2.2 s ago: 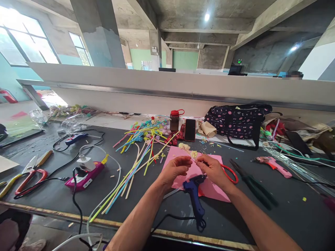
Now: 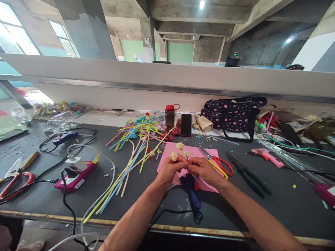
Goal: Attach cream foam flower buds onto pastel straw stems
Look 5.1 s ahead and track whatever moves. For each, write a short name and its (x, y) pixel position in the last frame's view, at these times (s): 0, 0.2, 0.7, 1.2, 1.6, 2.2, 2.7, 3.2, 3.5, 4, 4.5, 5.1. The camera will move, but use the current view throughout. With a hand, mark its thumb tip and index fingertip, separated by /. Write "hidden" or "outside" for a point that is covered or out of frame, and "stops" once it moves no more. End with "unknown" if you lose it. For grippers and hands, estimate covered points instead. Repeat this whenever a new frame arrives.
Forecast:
cream flower bud sprig on pink stem: (181, 156) (182, 156) (179, 155) (180, 158) (178, 157) (187, 152) (189, 152) (195, 144) (189, 144) (175, 153) (178, 154) (179, 154)
left hand: (188, 164)/(184, 164) (188, 164)/(184, 164) (187, 161)/(185, 162) (182, 158)/(181, 156) (180, 155)/(179, 156) (173, 150)/(175, 145) (179, 153)/(180, 152) (177, 151)/(178, 150) (187, 160)/(187, 157) (181, 154)/(181, 156) (183, 155)/(184, 160) (184, 155)/(184, 159)
right hand: (187, 167)/(189, 172) (186, 165)/(186, 171) (186, 163)/(186, 168) (188, 167)/(190, 173) (188, 171)/(188, 171) (192, 163)/(193, 166) (193, 164)/(192, 166) (203, 153)/(202, 153) (197, 153)/(196, 155) (203, 143)/(201, 145) (204, 137)/(201, 137) (205, 136)/(204, 138)

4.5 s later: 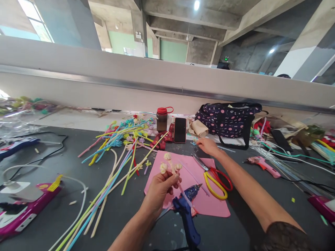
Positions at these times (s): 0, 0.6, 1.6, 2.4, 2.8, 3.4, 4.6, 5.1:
cream flower bud sprig on pink stem: (173, 173) (173, 171) (202, 146) (192, 151) (199, 151) (186, 148) (199, 152) (199, 154)
left hand: (179, 175)/(180, 180) (180, 175)/(180, 179) (176, 174)/(177, 172) (178, 174)/(179, 175) (179, 175)/(180, 176) (181, 176)/(181, 179) (185, 179)/(184, 181) (185, 180)/(184, 182)
right hand: (200, 145)/(197, 145) (203, 145)/(201, 147) (207, 149)/(207, 151) (198, 156)/(197, 158) (206, 153)/(207, 156) (194, 148)/(195, 152) (207, 154)/(206, 156) (207, 155)/(207, 157)

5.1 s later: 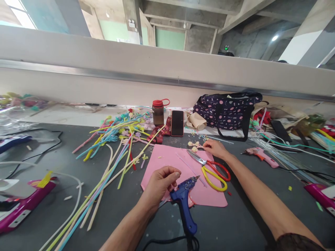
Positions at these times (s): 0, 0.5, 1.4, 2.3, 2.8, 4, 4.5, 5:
left hand: (181, 173)/(180, 175) (181, 173)/(180, 176) (182, 174)/(180, 177) (181, 175)/(179, 177) (177, 176)/(178, 175) (132, 163)/(136, 161) (141, 162)/(142, 162) (141, 166)/(142, 167)
right hand: (204, 148)/(204, 149) (205, 148)/(204, 149) (205, 147)/(204, 149) (231, 164)/(229, 157) (229, 164)/(229, 157) (210, 176)/(207, 171) stops

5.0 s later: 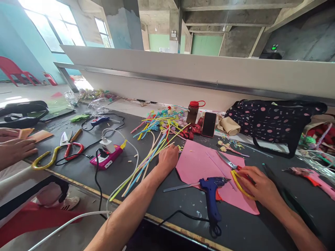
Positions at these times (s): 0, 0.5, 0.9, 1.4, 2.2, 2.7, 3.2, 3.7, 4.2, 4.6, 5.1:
bunch of yellow-green stems: hidden hidden hidden hidden hidden hidden (166, 137) (147, 97) (185, 139) stops
left hand: (177, 151)/(177, 152) (156, 152)/(156, 151) (153, 142)/(154, 138) (165, 146)/(163, 147) (160, 143)/(160, 143) (166, 145)/(166, 145) (162, 140)/(160, 142) (156, 124)/(156, 124) (197, 152)/(197, 152) (199, 156)/(201, 156) (197, 155)/(200, 153)
right hand: (242, 179)/(238, 174) (244, 179)/(241, 174) (243, 180)/(240, 176) (243, 178)/(239, 175) (242, 178)/(239, 175) (243, 178)/(240, 175) (243, 179)/(239, 176) (244, 178)/(240, 174) (206, 172)/(201, 167) (204, 168)/(203, 171) (205, 169)/(205, 173)

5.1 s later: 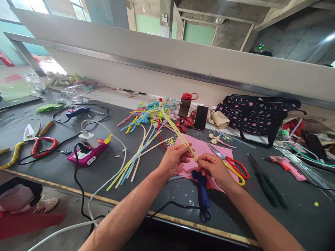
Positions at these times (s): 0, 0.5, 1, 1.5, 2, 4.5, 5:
bunch of yellow-green stems: (178, 132) (177, 140) (176, 138) (173, 138) (175, 135) (165, 213) (163, 210)
left hand: (190, 148)/(192, 146) (190, 149)/(193, 148) (192, 152)/(193, 151) (192, 150)/(193, 150) (195, 153)/(196, 153) (160, 146)/(162, 148) (155, 142)/(158, 141)
right hand: (198, 161)/(198, 165) (204, 159)/(199, 159) (201, 161)/(198, 158) (201, 161)/(198, 158) (200, 163)/(197, 168) (205, 186)/(207, 193) (205, 183)/(208, 190)

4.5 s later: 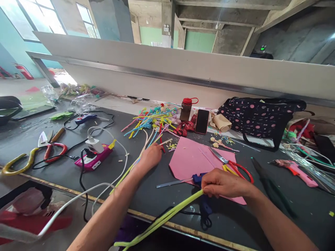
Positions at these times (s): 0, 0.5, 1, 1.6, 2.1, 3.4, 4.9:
bunch of yellow-green stems: (165, 218) (163, 215) (162, 207) (156, 189) (151, 173) (154, 171) (151, 171)
thin lilac stem: (209, 162) (209, 162) (209, 162) (209, 162) (209, 162) (215, 147) (187, 142)
left hand: (161, 151)/(163, 153) (157, 147)/(160, 146) (192, 177)/(193, 188) (178, 156)/(180, 161) (165, 141)/(167, 143) (164, 139)/(167, 140) (161, 139)/(165, 140)
right hand: (206, 191)/(208, 199) (206, 188)/(208, 196) (198, 172)/(200, 178) (200, 147)/(198, 148) (225, 173)/(223, 176) (217, 153)/(216, 153) (188, 146)/(189, 146)

